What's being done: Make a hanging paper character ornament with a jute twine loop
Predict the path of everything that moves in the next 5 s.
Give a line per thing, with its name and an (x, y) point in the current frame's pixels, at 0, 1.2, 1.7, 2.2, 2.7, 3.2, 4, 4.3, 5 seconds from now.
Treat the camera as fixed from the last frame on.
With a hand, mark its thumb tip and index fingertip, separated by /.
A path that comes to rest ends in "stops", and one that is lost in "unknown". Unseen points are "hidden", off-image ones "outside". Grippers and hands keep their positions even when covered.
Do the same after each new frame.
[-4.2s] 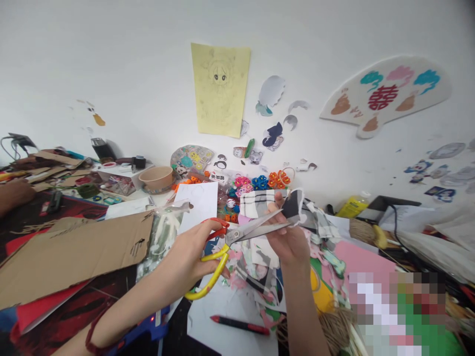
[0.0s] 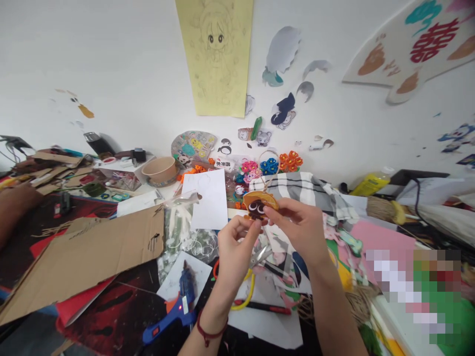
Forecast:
paper character cutout with yellow hat: (259, 207) (274, 195) (263, 204) (258, 208) (281, 266) (319, 307) (286, 261) (288, 263) (282, 265)
white paper sheet with a cut-out notch: (206, 199) (206, 199) (206, 199) (206, 199) (206, 199) (206, 199) (206, 199) (206, 199) (199, 189)
left hand: (262, 221)/(257, 231) (257, 228)/(259, 224) (259, 218)/(255, 207) (261, 226)/(257, 235) (267, 282)/(265, 292) (275, 305)/(280, 310) (199, 203)/(198, 197) (228, 216)/(226, 206) (222, 197)/(218, 190)
right hand: (265, 209)/(266, 216) (278, 199)/(278, 205) (269, 208)/(268, 211) (265, 209)/(265, 216) (268, 275)/(270, 272) (306, 307)/(308, 320) (273, 260)/(274, 269) (275, 263)/(274, 270) (269, 265)/(270, 276)

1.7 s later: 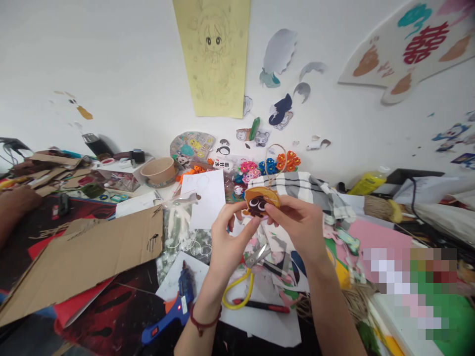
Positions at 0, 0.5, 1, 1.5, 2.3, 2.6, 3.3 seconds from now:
paper character cutout with yellow hat: (260, 203) (255, 207) (279, 264) (317, 304) (284, 260) (286, 262) (280, 264)
white paper sheet with a cut-out notch: (205, 199) (205, 199) (205, 199) (205, 199) (205, 199) (205, 199) (198, 190)
left hand: (256, 217)/(252, 206) (259, 224)/(254, 233) (265, 280)/(262, 290) (273, 303)/(278, 309) (198, 203)/(196, 197) (227, 216)/(225, 207) (221, 198)/(217, 191)
right hand: (266, 207)/(265, 210) (262, 208)/(263, 215) (266, 274)/(268, 271) (304, 305)/(306, 318) (271, 259)/(272, 268) (273, 262)/(273, 269) (268, 264)/(268, 276)

